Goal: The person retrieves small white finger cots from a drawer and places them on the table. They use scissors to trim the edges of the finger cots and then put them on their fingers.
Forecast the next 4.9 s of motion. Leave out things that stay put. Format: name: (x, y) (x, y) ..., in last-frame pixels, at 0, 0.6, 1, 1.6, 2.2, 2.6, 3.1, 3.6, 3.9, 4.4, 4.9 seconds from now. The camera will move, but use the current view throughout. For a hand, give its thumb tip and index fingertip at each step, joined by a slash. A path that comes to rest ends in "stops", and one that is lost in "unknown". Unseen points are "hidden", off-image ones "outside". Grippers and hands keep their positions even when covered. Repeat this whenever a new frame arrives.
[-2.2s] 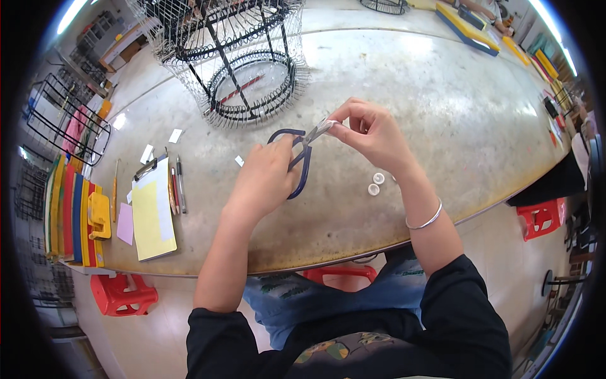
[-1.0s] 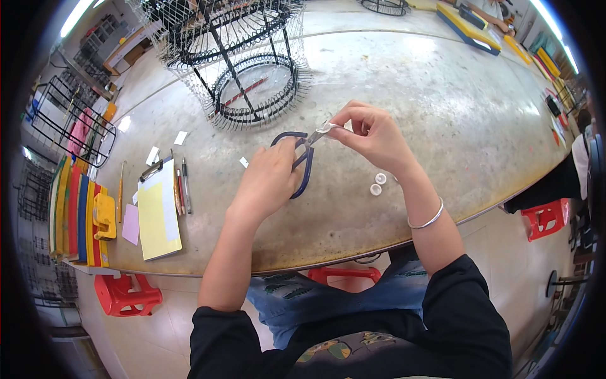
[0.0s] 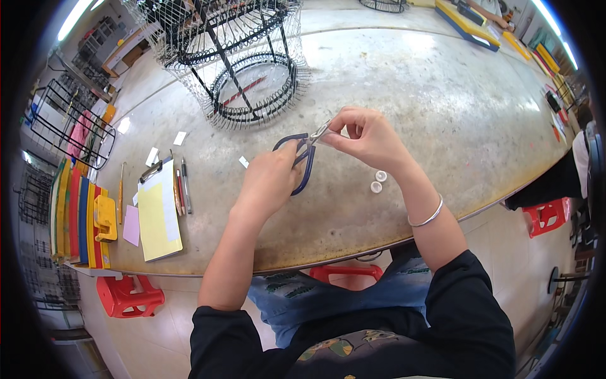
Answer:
blue-handled scissors: (305, 152) (305, 151) (297, 147) (283, 149) (272, 145) (267, 140) (273, 161) stops
white finger cot: (325, 131) (319, 137) (320, 125) (312, 139) (333, 163) (339, 135) (334, 154) (336, 149) (346, 129) (340, 132) (319, 166)
left hand: (296, 165)/(293, 152) (300, 163)/(296, 149) (294, 159)/(289, 143) (278, 159)/(282, 137) (272, 148)/(267, 132) (269, 150)/(261, 138) (312, 154)/(313, 126) (224, 252)/(227, 246) (235, 313)/(237, 310) (145, 293)/(139, 286) (292, 129)/(311, 114)
right hand: (326, 139)/(330, 136) (322, 145)/(329, 143) (323, 131)/(319, 127) (307, 137)/(312, 138) (313, 153)/(316, 154) (322, 122)/(323, 128) (320, 137)/(322, 143) (329, 127)/(325, 130) (352, 103)/(345, 103) (342, 107)/(332, 109) (340, 121)/(328, 107)

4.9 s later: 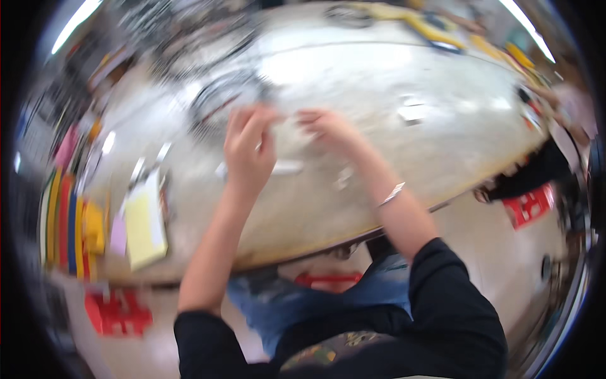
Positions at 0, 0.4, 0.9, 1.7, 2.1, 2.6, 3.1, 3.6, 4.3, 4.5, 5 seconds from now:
white finger cot: hidden hidden hidden (293, 133) (291, 138) (284, 136) (273, 140) (267, 142) (241, 128) (270, 133) (247, 132)
left hand: (257, 137)/(272, 123) (287, 147)/(290, 133) (275, 141)/(270, 129) (290, 137)/(288, 133) (287, 138)/(289, 137) (278, 135)/(281, 139) (268, 137)/(264, 138) (271, 137)/(269, 137) (236, 127)/(237, 129) (265, 136)/(263, 137) (246, 130)/(246, 132)
right hand: (302, 131)/(291, 120) (288, 142)/(277, 120) (280, 133)/(274, 136) (295, 131)/(295, 129) (292, 135)/(293, 133) (287, 133)/(279, 132) (284, 135)/(288, 135) (282, 135)/(280, 132) (291, 125)/(289, 123) (283, 131)/(280, 128) (287, 132)/(286, 125)

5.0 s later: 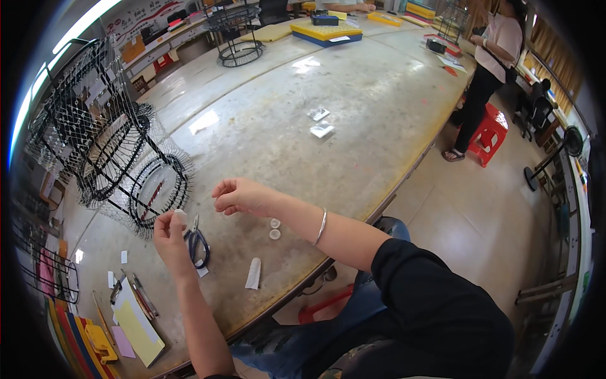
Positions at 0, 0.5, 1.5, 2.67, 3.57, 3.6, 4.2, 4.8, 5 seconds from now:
blue-handled scissors: (196, 244) (196, 244) (196, 244) (196, 244) (199, 245) (200, 242) (204, 220) (214, 221) (212, 221)
white finger cot: (180, 216) (196, 210) (199, 208) (208, 218) (225, 185) (227, 182) (218, 179) (213, 191) (213, 193)
left hand: (178, 215)/(179, 217) (182, 215)/(183, 217) (183, 215)/(184, 215) (203, 217)/(202, 214) (195, 249)/(185, 250) (197, 250)/(187, 251) (214, 226)/(204, 222) (214, 236)/(204, 218) (211, 235)/(204, 219)
right hand: (212, 203)/(211, 196) (211, 205)/(210, 202) (212, 200)/(212, 197) (207, 215)/(205, 203) (217, 178)/(220, 180) (217, 177)/(220, 179) (216, 181)/(218, 183) (212, 195)/(213, 195) (213, 198)/(212, 196)

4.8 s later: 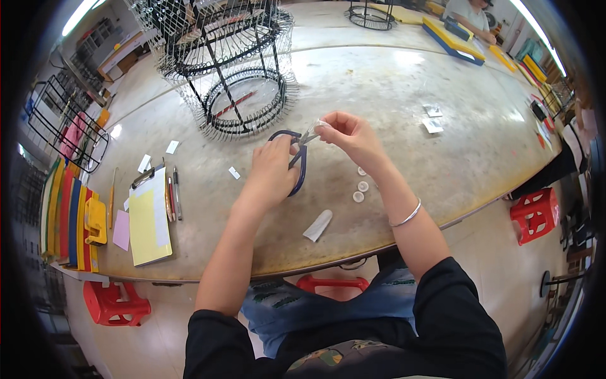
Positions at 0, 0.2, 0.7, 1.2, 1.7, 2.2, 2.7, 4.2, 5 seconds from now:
white finger cot: (321, 124) (319, 126) (321, 126) (320, 127) (323, 129) (327, 131) (329, 131) (332, 131) (328, 135)
left hand: (293, 168)/(291, 146) (290, 166)/(291, 146) (289, 161)/(291, 152) (290, 161)/(292, 147) (295, 162)/(292, 151) (292, 161)/(294, 153) (296, 161)/(298, 149) (303, 166)/(309, 149) (301, 162)/(306, 150)

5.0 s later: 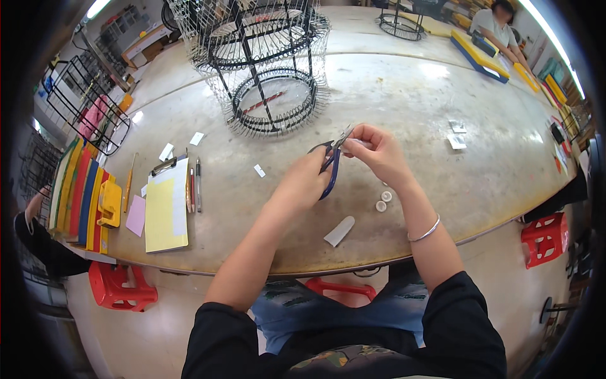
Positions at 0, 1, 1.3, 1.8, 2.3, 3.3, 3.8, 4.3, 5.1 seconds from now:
blue-handled scissors: (331, 159) (314, 151) (315, 152) (312, 159) (309, 173) (304, 179) stops
white finger cot: (356, 143) (354, 150) (353, 150) (380, 134) (364, 142) (372, 135) (385, 123) (375, 132) (343, 143)
left hand: (326, 167)/(331, 156) (305, 162)/(304, 148) (302, 163)/(304, 147) (302, 166)/(303, 153) (308, 172)/(303, 160) (251, 332)/(252, 329) (209, 314)/(212, 314) (176, 278)/(175, 271) (332, 139)/(329, 140)
right hand: (347, 141)/(345, 143) (349, 137)/(343, 141) (350, 138)/(344, 140) (380, 123)/(366, 126) (365, 127)/(361, 130) (369, 117)/(366, 121) (382, 110)/(375, 106) (375, 114)/(371, 114) (340, 143)/(339, 130)

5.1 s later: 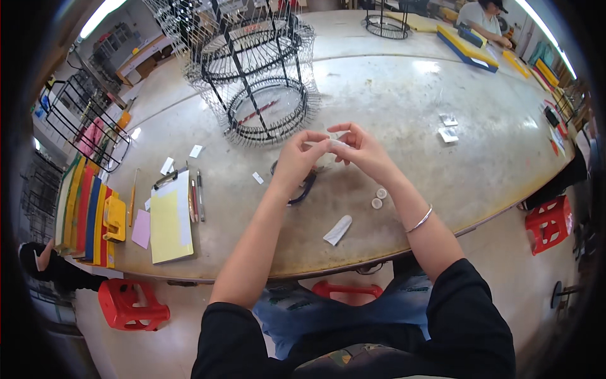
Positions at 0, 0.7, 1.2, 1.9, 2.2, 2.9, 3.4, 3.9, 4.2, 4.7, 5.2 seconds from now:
white finger cot: (337, 143) (327, 135) (333, 139) (340, 137) (345, 130) (323, 133) (314, 134) (326, 137) (331, 139) (331, 139) (324, 148)
left hand: (326, 140)/(324, 141) (310, 130)/(315, 131) (321, 136)/(321, 133) (326, 142)/(326, 141) (317, 136)/(320, 135) (309, 141)/(309, 135) (298, 134)/(302, 138) (312, 133)/(316, 137) (324, 135)/(324, 140) (320, 135)/(323, 139) (318, 136)/(319, 139)
right hand: (333, 143)/(332, 131) (339, 136)/(335, 130) (342, 134)/(340, 129) (348, 131)/(346, 118) (353, 126)/(352, 112) (331, 138)/(330, 116) (324, 137)/(324, 116) (338, 134)/(339, 123) (336, 134)/(337, 141) (342, 129)/(338, 134) (332, 142)/(332, 144)

